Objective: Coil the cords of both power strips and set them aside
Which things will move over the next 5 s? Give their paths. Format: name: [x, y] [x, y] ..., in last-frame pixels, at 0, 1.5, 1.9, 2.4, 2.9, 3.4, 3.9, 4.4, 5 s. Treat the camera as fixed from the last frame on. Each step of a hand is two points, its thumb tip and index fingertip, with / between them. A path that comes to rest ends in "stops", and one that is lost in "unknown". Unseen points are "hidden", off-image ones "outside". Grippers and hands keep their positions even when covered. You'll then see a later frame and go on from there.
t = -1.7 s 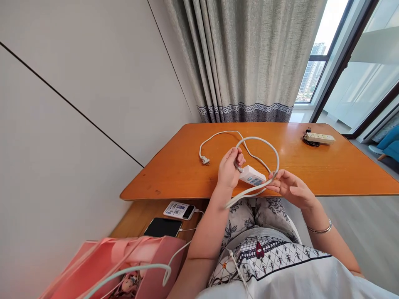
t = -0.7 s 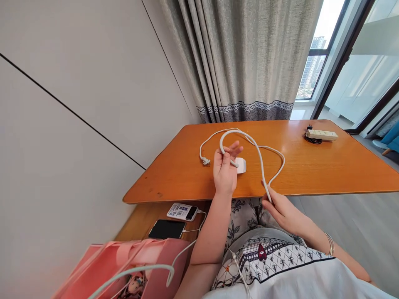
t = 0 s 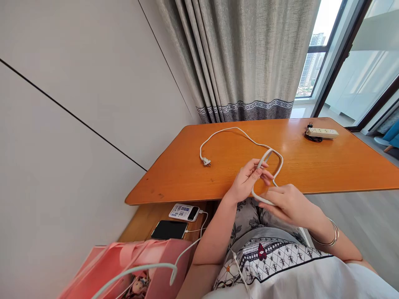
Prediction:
white power strip with blue sockets and white cord: [262, 164] [255, 181] [252, 175] [249, 160] [252, 169] [253, 180] [254, 181] stops
left hand: [262, 169]/[266, 168] [213, 152]/[219, 165] [228, 157]/[233, 170] [254, 169]/[260, 175] [248, 164]/[251, 174] [247, 172]/[254, 172] [246, 161]/[251, 168] [248, 164]/[247, 175] [249, 162]/[243, 178]
right hand: [261, 204]/[260, 205] [284, 168]/[277, 162] [268, 179]/[262, 174] [264, 202]/[250, 186] [273, 170]/[263, 157] [262, 161]/[249, 151] [266, 155]/[253, 157] [266, 152]/[261, 165] [266, 155]/[267, 174]

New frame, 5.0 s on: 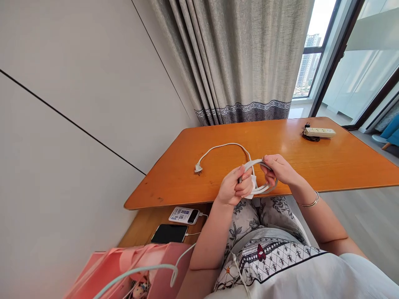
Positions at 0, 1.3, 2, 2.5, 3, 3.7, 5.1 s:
white power strip with blue sockets and white cord: [254, 183] [242, 175] [242, 162] [249, 170] [254, 193] [251, 190] [231, 160]
left hand: [246, 163]/[241, 179] [194, 153]/[210, 164] [248, 169]/[245, 178] [242, 164]/[249, 177] [230, 151]/[238, 170] [205, 150]/[216, 166] [249, 170]/[239, 175]
right hand: [263, 156]/[265, 174] [271, 177]/[260, 166] [259, 211]/[249, 181] [262, 172]/[251, 160] [256, 152]/[250, 161] [264, 160]/[259, 169] [263, 208]/[255, 187]

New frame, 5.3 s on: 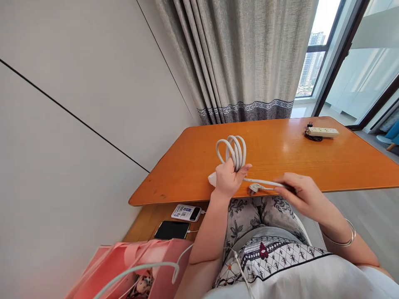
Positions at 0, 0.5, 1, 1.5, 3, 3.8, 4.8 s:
white power strip with blue sockets and white cord: [233, 156] [254, 177] [235, 173] [245, 161] [259, 167] [259, 171] [256, 169]
left hand: [249, 164]/[240, 172] [226, 175]/[235, 183] [209, 160]/[220, 168] [249, 175]/[250, 178] [253, 151]/[255, 145] [250, 144]/[252, 147] [244, 143]/[246, 144]
right hand: [274, 188]/[271, 190] [270, 152]/[252, 155] [257, 189]/[251, 170] [249, 206]/[252, 186] [266, 143]/[268, 144] [260, 146]/[262, 147] [252, 160]/[256, 155]

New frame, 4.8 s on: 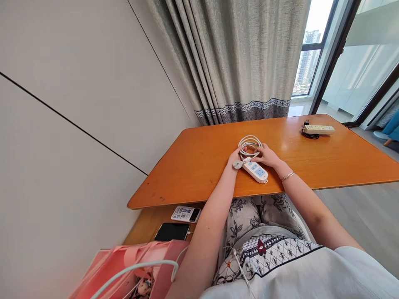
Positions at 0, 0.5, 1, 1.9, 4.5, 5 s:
white power strip with blue sockets and white cord: [254, 169] [255, 165] [254, 165] [255, 170] [265, 146] [298, 148]
left hand: [241, 143]/[243, 144] [242, 147]/[245, 144] [247, 143]/[245, 146] [253, 148]/[249, 147] [249, 150]/[240, 143] [253, 154]/[248, 146]
right hand: [250, 160]/[253, 155] [249, 151]/[255, 155] [260, 139]/[257, 141] [260, 136]/[261, 147] [269, 139]/[277, 138] unknown

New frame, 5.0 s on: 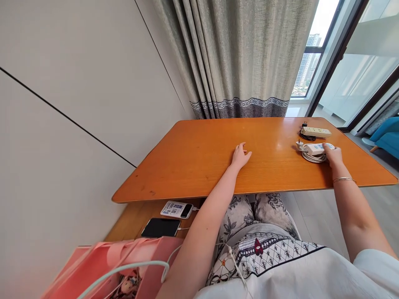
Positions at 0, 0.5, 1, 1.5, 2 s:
white power strip with blue sockets and white cord: [296, 149] [332, 153] stops
left hand: [250, 152]/[246, 143] [251, 154]/[249, 146] [251, 154]/[250, 147] stops

